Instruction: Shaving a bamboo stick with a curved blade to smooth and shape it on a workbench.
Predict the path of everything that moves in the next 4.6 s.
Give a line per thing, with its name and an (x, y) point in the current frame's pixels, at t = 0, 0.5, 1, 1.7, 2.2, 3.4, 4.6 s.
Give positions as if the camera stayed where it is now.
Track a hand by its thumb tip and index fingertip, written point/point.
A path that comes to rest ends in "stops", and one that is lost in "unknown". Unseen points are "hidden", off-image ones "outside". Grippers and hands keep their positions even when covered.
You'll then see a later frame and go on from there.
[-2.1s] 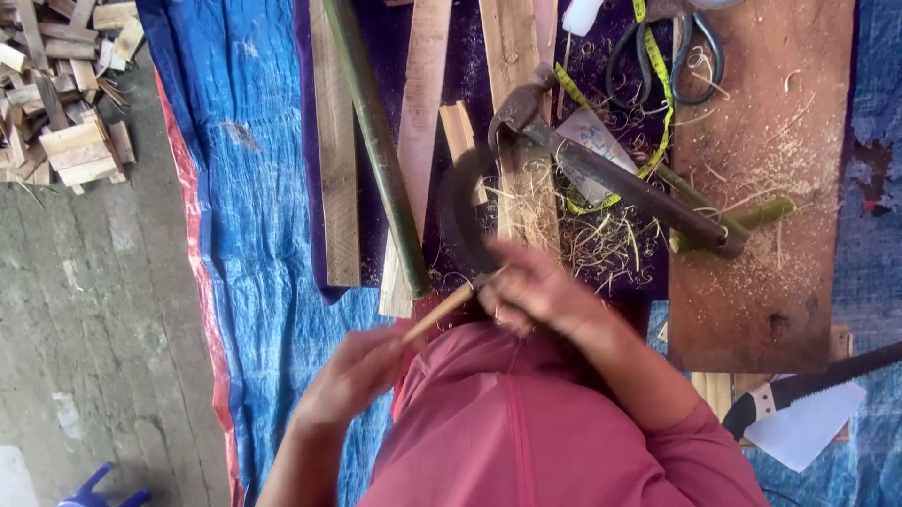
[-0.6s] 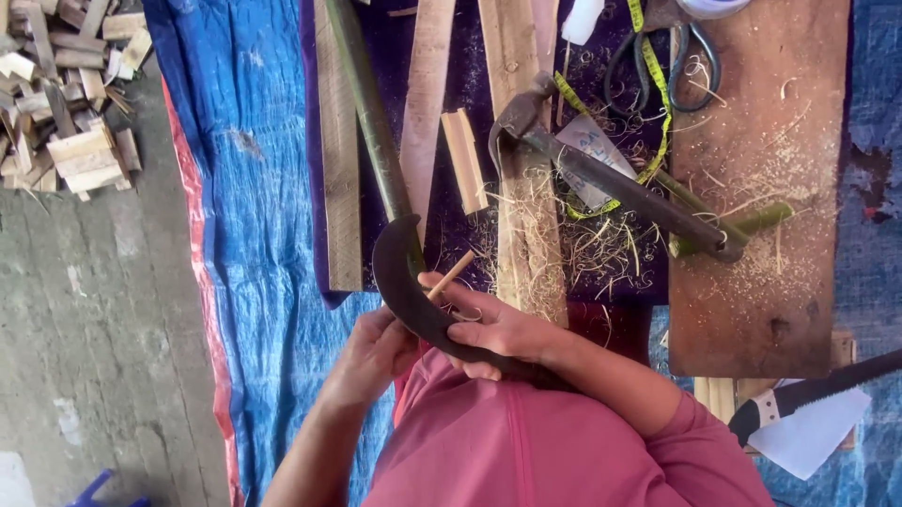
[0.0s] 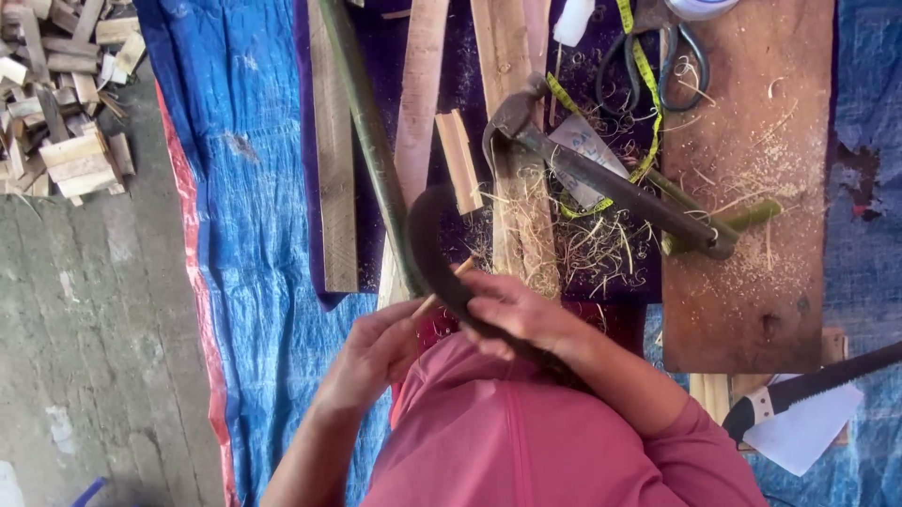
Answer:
dark curved billhook blade: (451, 292) (442, 303) (475, 283) (480, 282) (494, 286) (503, 293) (521, 277)
thin pale bamboo stick: (431, 301) (440, 282) (415, 283) (417, 245) (437, 272) (473, 281) (475, 230)
left hand: (407, 322)/(433, 308) (409, 316)/(430, 306) (403, 295)/(405, 284) (412, 259)/(425, 240) (438, 260)/(444, 254) (474, 267)/(481, 258) (433, 238)/(470, 236)
right hand: (471, 299)/(441, 288) (463, 310)/(432, 284) (492, 293)/(462, 246) (501, 300)/(467, 268) (513, 310)/(477, 258) (525, 314)/(481, 246) (537, 308)/(526, 226)

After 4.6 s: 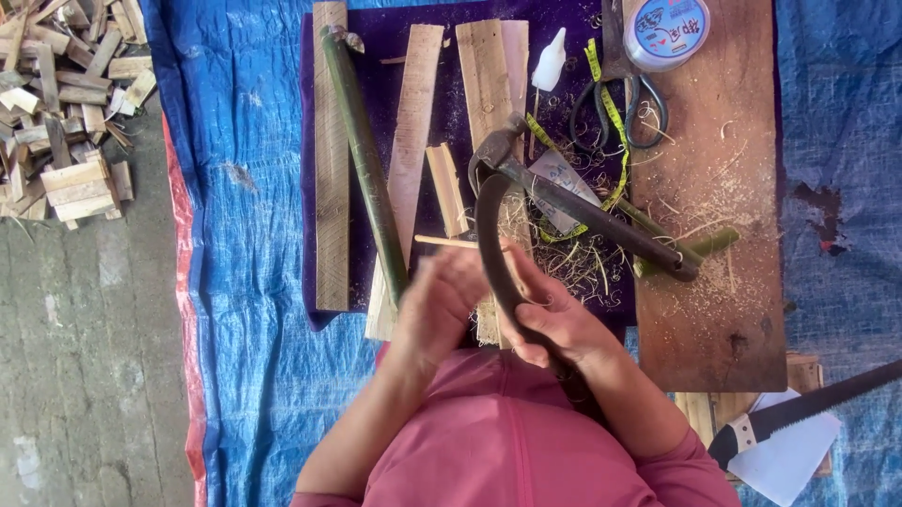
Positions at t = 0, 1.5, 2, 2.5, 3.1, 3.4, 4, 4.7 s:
dark curved billhook blade: (503, 286) (549, 264) (416, 363) (419, 336) (417, 351) (421, 337) (431, 325) (417, 325)
thin pale bamboo stick: (461, 244) (394, 295) (416, 270) (416, 288) (415, 283) (422, 282) (426, 281) (423, 292)
left hand: (422, 251)/(457, 251) (365, 334)/(391, 343) (411, 286)/(411, 312) (389, 315)/(385, 350) (402, 310)/(402, 334) (409, 309)/(415, 335) (395, 318)/(396, 348) (396, 324)/(401, 353)
right hand: (519, 316)/(508, 239) (562, 249)/(520, 245) (429, 388)/(417, 296) (424, 365)/(429, 278) (418, 386)/(422, 286) (421, 371)/(430, 277) (426, 351)/(422, 270) (438, 336)/(401, 282)

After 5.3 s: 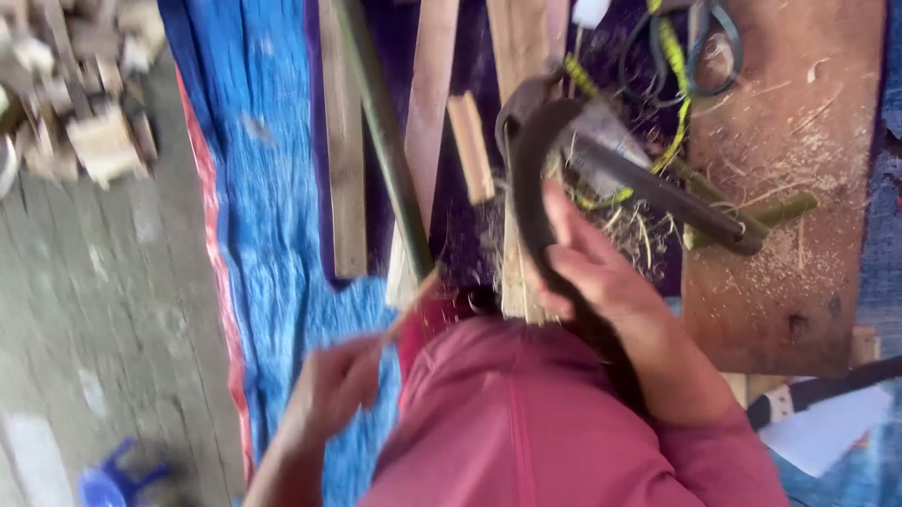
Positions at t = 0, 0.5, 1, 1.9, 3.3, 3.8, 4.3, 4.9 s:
dark curved billhook blade: (538, 239) (443, 319) (436, 325) (615, 218) (498, 254) (482, 271) (453, 308) (464, 295)
thin pale bamboo stick: (410, 306) (452, 285) (445, 292) (395, 334) (427, 284) (435, 282) (461, 277) (468, 275)
left hand: (382, 346)/(412, 338) (423, 322)/(436, 341) (418, 325)/(423, 352) (371, 375)/(397, 375) (408, 329)/(427, 306) (414, 320)/(426, 296) (441, 313)/(447, 308) (431, 318)/(438, 332)
right hand: (543, 249)/(522, 181) (468, 329)/(431, 297) (462, 332)/(431, 307) (600, 210)/(587, 169) (518, 266)/(497, 220) (503, 274)/(478, 223) (475, 312)/(443, 279) (493, 295)/(459, 266)

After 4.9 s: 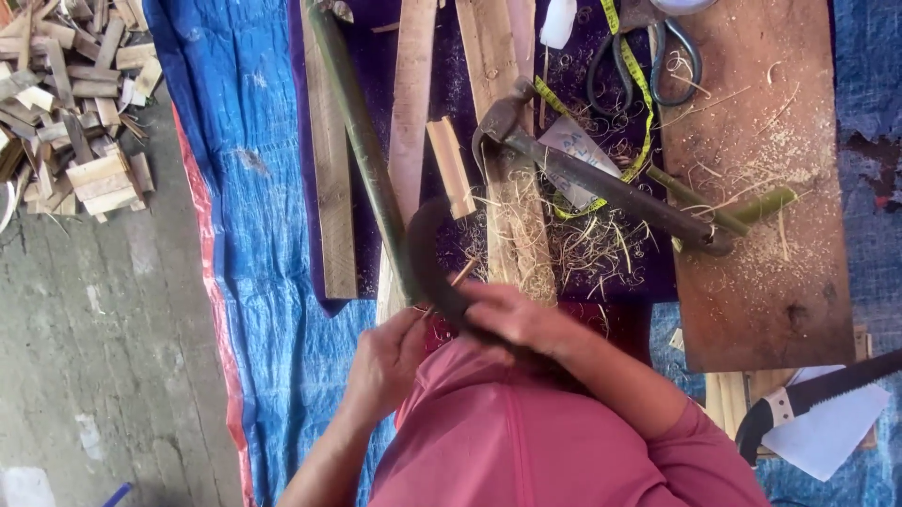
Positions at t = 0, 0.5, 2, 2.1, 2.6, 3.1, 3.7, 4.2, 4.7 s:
dark curved billhook blade: (448, 303) (437, 324) (432, 321) (463, 272) (456, 283) (447, 301) (431, 320) (527, 245) (437, 310)
thin pale bamboo stick: (452, 284) (444, 288) (442, 292) (435, 302) (426, 306) (445, 282) (444, 287) (426, 318) (449, 288)
left hand: (418, 328)/(425, 342) (432, 308)/(453, 322) (412, 328)/(428, 328) (415, 328)/(427, 308) (410, 331)/(424, 311) (406, 322)/(420, 324) (415, 316)/(428, 331) (403, 333)/(409, 367) (418, 321)/(419, 349)
right hand: (477, 302)/(443, 275) (458, 326)/(424, 278) (456, 318)/(427, 291) (481, 285)/(460, 274) (473, 291)/(448, 275) (462, 311)/(428, 279) (453, 326)/(425, 275) (522, 255)/(495, 231) (468, 307)/(442, 303)

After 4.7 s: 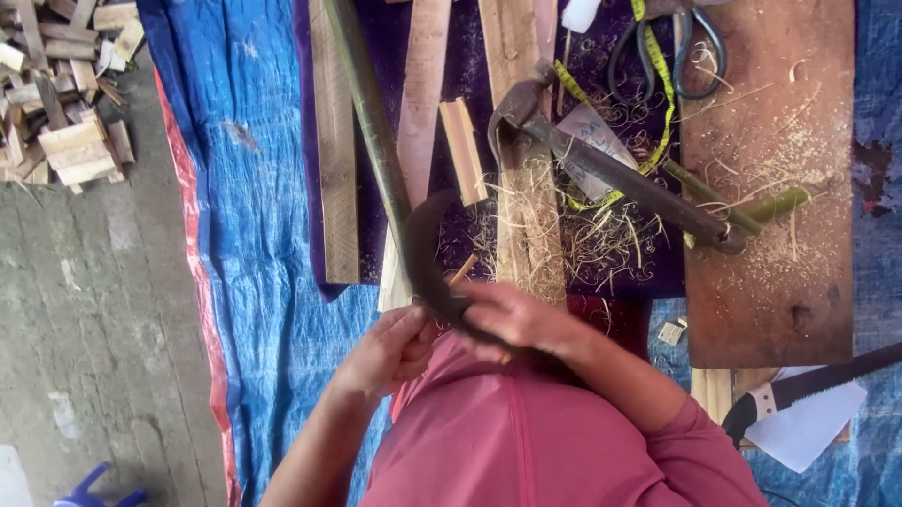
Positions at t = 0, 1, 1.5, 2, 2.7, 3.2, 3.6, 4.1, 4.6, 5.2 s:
dark curved billhook blade: (444, 303) (433, 319) (487, 262) (517, 242) (456, 303) (450, 303) (522, 238) (459, 281) (442, 304) (469, 264)
thin pale bamboo stick: (454, 280) (445, 284) (426, 285) (431, 301) (459, 279) (448, 277) (423, 304) (432, 303) (450, 282) (437, 292)
left hand: (421, 314)/(422, 343) (419, 308)/(434, 321) (404, 316)/(420, 303) (410, 326)/(431, 315) (426, 316)/(454, 321) (412, 322)/(428, 328) (405, 334)/(423, 318) (416, 324)/(431, 310) (414, 316)/(429, 324) (415, 321)/(426, 303)
right hand: (477, 301)/(448, 296) (460, 321)/(428, 267) (503, 269)/(474, 220) (515, 255)/(490, 221) (476, 305)/(442, 285) (473, 310)/(440, 260) (518, 241)/(497, 209) (489, 282)/(467, 289) (467, 303)/(436, 275) (493, 275)/(469, 243)

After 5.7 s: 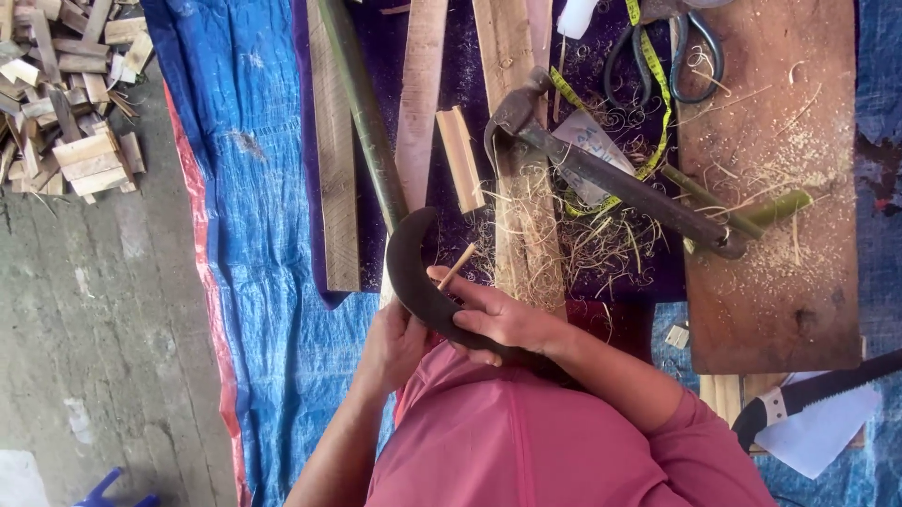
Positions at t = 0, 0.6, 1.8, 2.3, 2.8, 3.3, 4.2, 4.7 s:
dark curved billhook blade: (435, 313) (454, 298) (452, 303) (449, 313) (473, 285) (505, 315) (494, 307) (470, 287)
thin pale bamboo stick: (445, 282) (423, 297) (424, 303) (447, 286) (435, 321) (455, 305) (475, 315) (432, 297)
left hand: (427, 307)/(437, 315) (410, 314)/(429, 319) (407, 322)/(429, 320) (414, 319)/(432, 320) (409, 351)/(429, 341) (439, 316)/(437, 305) (465, 320)/(467, 345) (407, 329)/(418, 340)
right hand: (457, 314)/(428, 269) (477, 296)/(453, 244) (474, 318)/(468, 229) (463, 330)/(453, 243) (502, 287)/(475, 249) (527, 339)/(480, 277) (512, 323)/(486, 270) (493, 293)/(466, 251)

